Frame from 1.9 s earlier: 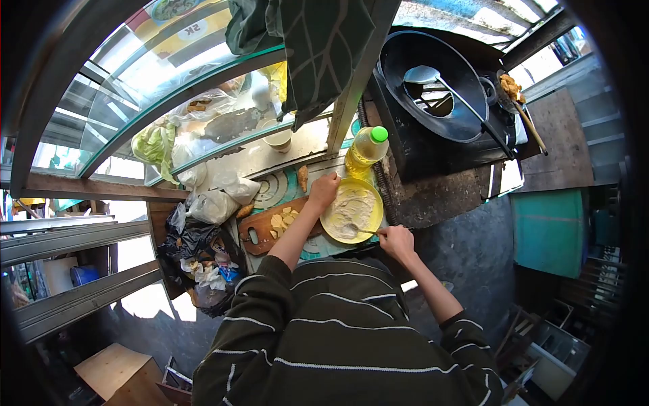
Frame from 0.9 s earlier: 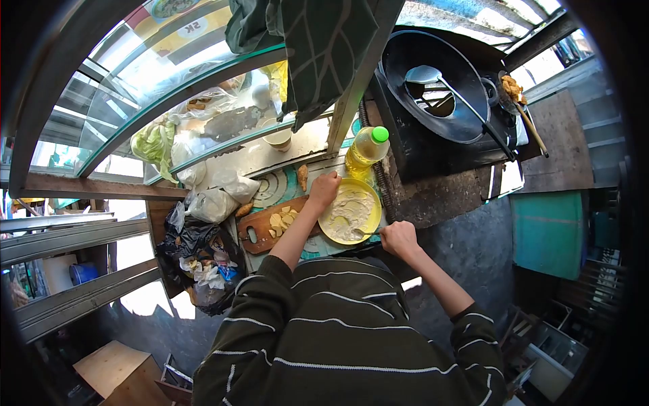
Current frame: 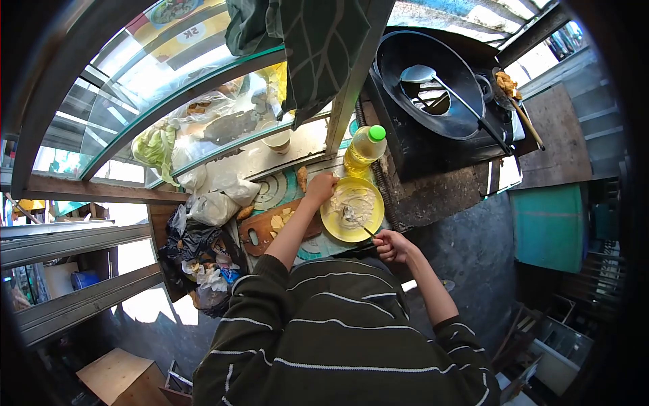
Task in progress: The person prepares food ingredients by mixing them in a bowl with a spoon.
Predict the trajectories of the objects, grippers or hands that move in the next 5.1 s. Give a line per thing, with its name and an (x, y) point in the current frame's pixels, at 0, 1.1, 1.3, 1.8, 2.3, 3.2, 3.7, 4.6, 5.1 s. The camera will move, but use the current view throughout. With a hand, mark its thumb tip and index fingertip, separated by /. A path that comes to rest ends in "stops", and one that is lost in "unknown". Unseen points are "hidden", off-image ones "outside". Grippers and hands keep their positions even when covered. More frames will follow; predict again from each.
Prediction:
metal spoon: (361, 225) (370, 217) (350, 222) (367, 232) (375, 218) (371, 220) (370, 222) stops
paper cup: (278, 140) (278, 140) (278, 140) (278, 140) (278, 140) (275, 146) (289, 154) (331, 211) (332, 209)
left hand: (336, 183)/(338, 182) (328, 188)/(331, 187) (328, 187)/(330, 187) (329, 189)/(330, 188) (328, 189)/(330, 189) (294, 147)/(259, 142) (299, 163)/(281, 144) (322, 215)/(329, 194) (322, 212)/(330, 193)
right hand: (377, 236)/(384, 242) (381, 225)/(386, 226) (362, 228)/(367, 229) (380, 237)/(385, 238) (388, 224)/(392, 225) (385, 232)/(387, 233) (381, 236)/(382, 237) stops

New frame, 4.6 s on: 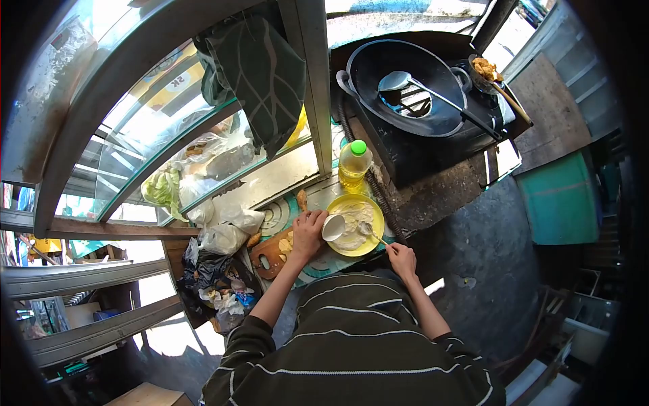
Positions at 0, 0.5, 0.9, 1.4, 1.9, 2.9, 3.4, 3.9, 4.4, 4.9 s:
metal spoon: (374, 234) (375, 236) (375, 236) (372, 224) (362, 227) (381, 226) (354, 231) (349, 237) (378, 220) (379, 228)
paper cup: (332, 227) (332, 225) (332, 224) (298, 192) (267, 171) stops
left hand: (324, 232)/(327, 212) (323, 230)/(326, 211) (324, 228)/(326, 210) (310, 200)/(290, 183) (281, 173)/(259, 166) (326, 213)/(328, 206) (326, 213)/(329, 206) (326, 212)/(329, 204) (327, 212)/(330, 205) (324, 217)/(329, 212)
right hand: (388, 246)/(389, 247) (388, 247)/(390, 248) (388, 247)/(390, 248) (382, 235)/(383, 237) (376, 237)/(378, 238) (391, 236)/(395, 239) (373, 236)/(376, 238) (370, 241)/(368, 238) (397, 237)/(388, 225) (393, 242)/(390, 235)

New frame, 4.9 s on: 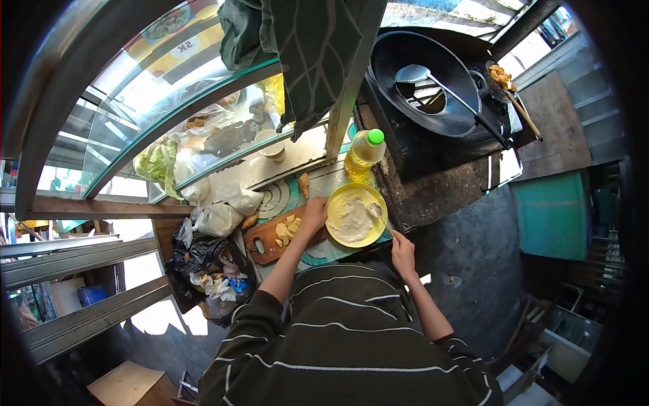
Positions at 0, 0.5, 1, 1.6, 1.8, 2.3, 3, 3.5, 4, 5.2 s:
metal spoon: (382, 220) (387, 218) (383, 203) (376, 203) (376, 216) (379, 208) (370, 208) (351, 211) (368, 231) (369, 221)
right hand: (395, 236)/(393, 228) (402, 229)/(396, 226) (401, 214)/(397, 211) (389, 216)/(387, 214) (391, 223)/(387, 220) (391, 217)/(388, 214) (382, 215)/(380, 213) (369, 220)/(367, 218) (385, 233)/(383, 231) (382, 230)/(380, 225)

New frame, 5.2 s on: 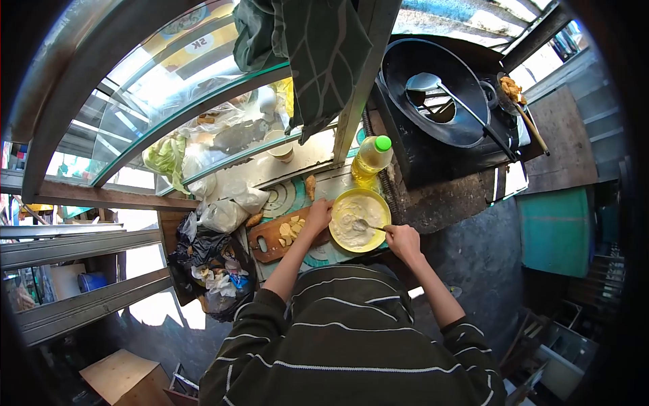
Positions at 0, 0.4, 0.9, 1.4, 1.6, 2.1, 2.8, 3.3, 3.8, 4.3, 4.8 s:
metal spoon: (372, 226) (390, 228) (358, 238) (357, 223) (370, 227) (357, 229) (359, 228) (375, 237) (374, 221) (355, 228) (372, 215)
right hand: (385, 236)/(383, 231) (405, 231)/(404, 229) (374, 241)/(373, 238) (374, 233)/(373, 230) (381, 233)/(381, 231) (377, 236)/(374, 235) (383, 242)/(373, 232) (390, 245)/(389, 240) (387, 228)/(385, 225) (376, 231)/(373, 229) (383, 221)/(382, 219)

